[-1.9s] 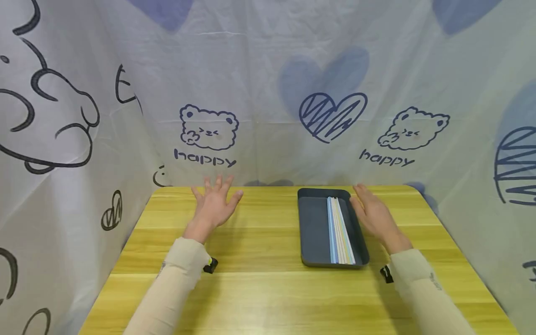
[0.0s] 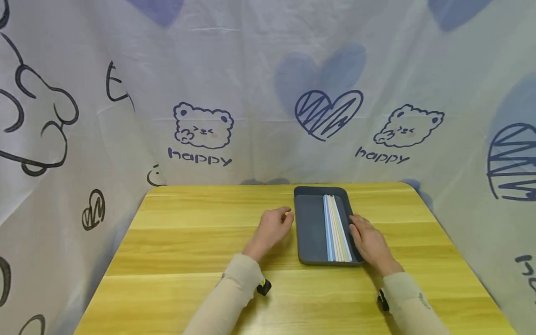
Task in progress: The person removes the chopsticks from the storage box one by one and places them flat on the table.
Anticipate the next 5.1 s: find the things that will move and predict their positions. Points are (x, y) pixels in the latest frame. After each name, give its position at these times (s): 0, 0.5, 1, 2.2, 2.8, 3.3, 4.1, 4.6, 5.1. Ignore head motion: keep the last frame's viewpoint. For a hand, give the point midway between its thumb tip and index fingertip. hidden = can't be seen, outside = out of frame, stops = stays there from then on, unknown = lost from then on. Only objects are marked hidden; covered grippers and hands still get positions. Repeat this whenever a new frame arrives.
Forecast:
lavender chopstick: (326, 227) (326, 227) (326, 227) (322, 227) (318, 227) (319, 222) (306, 217) (293, 214) (285, 221)
left hand: (289, 208) (302, 214) (318, 221) (319, 234) (317, 233) (318, 230) (305, 219) (291, 216) (283, 221)

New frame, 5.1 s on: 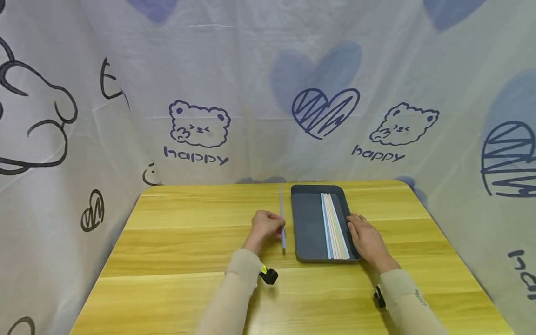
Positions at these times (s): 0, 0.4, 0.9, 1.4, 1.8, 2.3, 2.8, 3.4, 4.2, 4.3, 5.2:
left hand: (280, 220) (279, 225) (280, 226) (282, 228) (281, 229) (281, 230) (288, 218) (294, 213) (312, 217) (314, 219) (323, 230)

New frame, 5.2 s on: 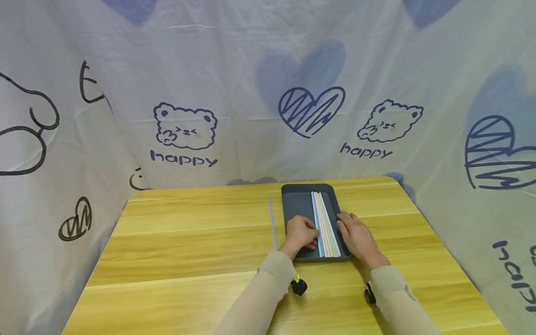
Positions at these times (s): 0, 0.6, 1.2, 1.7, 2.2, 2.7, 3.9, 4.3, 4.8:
light blue chopstick: (317, 224) (317, 224) (315, 224) (314, 224) (311, 225) (309, 224) (303, 218) (293, 216) (272, 212)
left hand: (314, 228) (314, 230) (312, 230) (313, 234) (311, 233) (311, 232) (302, 220) (292, 216) (273, 216)

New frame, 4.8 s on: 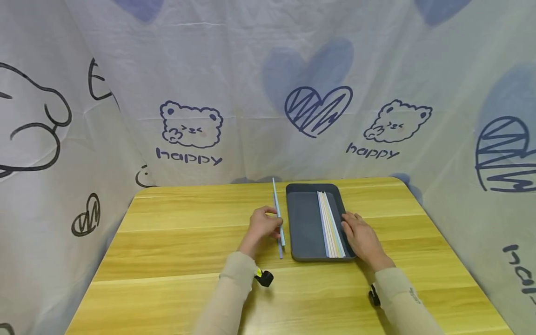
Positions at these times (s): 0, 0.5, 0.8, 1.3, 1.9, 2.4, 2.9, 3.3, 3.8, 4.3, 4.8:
light blue chopstick: (278, 212) (268, 218) (266, 220) (266, 222) (268, 227) stops
left hand: (278, 215) (269, 221) (267, 223) (267, 225) (268, 227) (270, 216) (291, 208) (311, 216) (319, 224) (319, 228) (318, 231)

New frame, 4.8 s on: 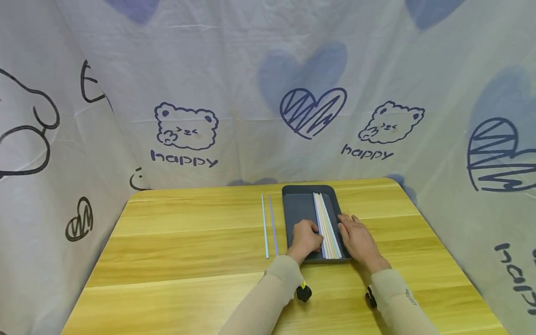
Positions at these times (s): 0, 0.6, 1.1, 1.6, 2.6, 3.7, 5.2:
lavender chopstick: (318, 225) (318, 226) (313, 226) (315, 217) (292, 207) (262, 220) (257, 228)
left hand: (315, 232) (315, 236) (314, 236) (314, 225) (292, 214) (262, 223) (256, 233)

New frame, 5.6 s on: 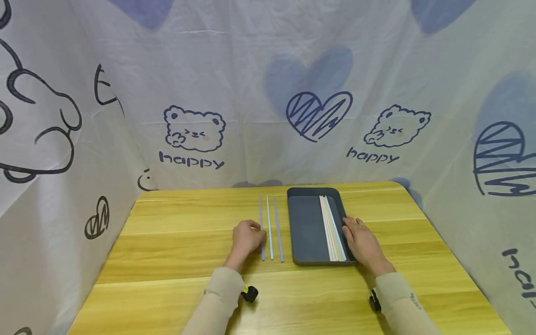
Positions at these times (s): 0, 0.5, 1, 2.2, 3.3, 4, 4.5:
left hand: (262, 227) (289, 212) (304, 214) (320, 225) (319, 228) (320, 229) (316, 222)

